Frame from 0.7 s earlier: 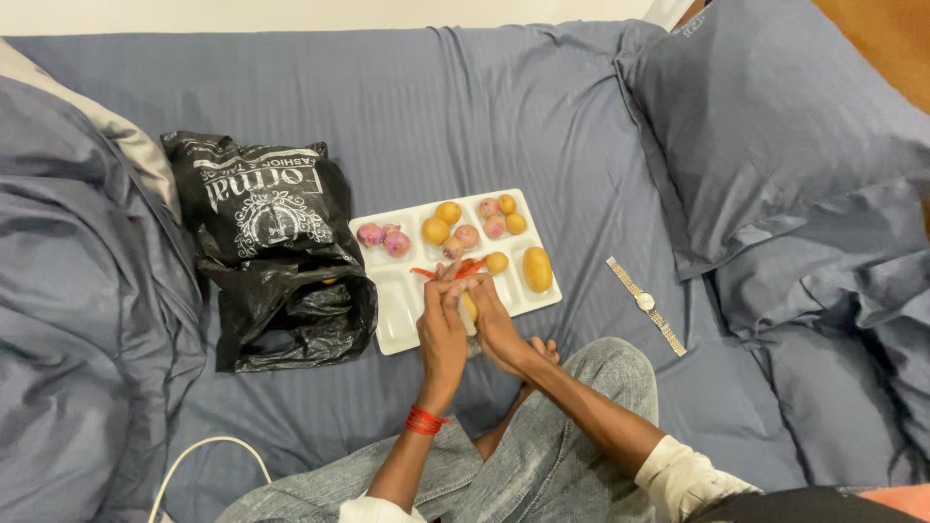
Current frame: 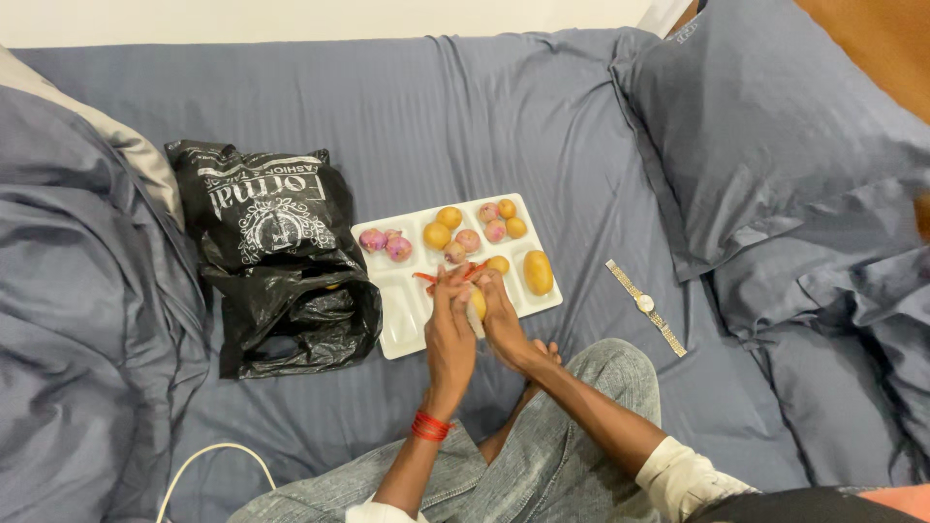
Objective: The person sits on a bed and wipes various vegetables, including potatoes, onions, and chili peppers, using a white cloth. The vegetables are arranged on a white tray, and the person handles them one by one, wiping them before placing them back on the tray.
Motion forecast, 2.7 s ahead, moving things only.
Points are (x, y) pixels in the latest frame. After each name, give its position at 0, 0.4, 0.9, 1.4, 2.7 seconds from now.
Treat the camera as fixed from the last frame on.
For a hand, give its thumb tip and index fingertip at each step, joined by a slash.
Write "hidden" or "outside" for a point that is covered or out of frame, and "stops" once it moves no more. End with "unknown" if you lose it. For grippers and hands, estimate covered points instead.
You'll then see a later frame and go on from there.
oblong yellow potato: (478, 302) (468, 308) hidden hidden (500, 319)
white cloth: (475, 323) (464, 350) (487, 328) (491, 329) (494, 340)
left hand: (460, 297)/(452, 277) (443, 282)/(451, 286) (475, 302)/(466, 272) (484, 304)/(489, 303) (481, 310)/(487, 300)
right hand: (488, 279)/(471, 272) (481, 286)/(469, 288) (493, 274)/(482, 281) (498, 278)/(485, 281) (503, 293)/(491, 305)

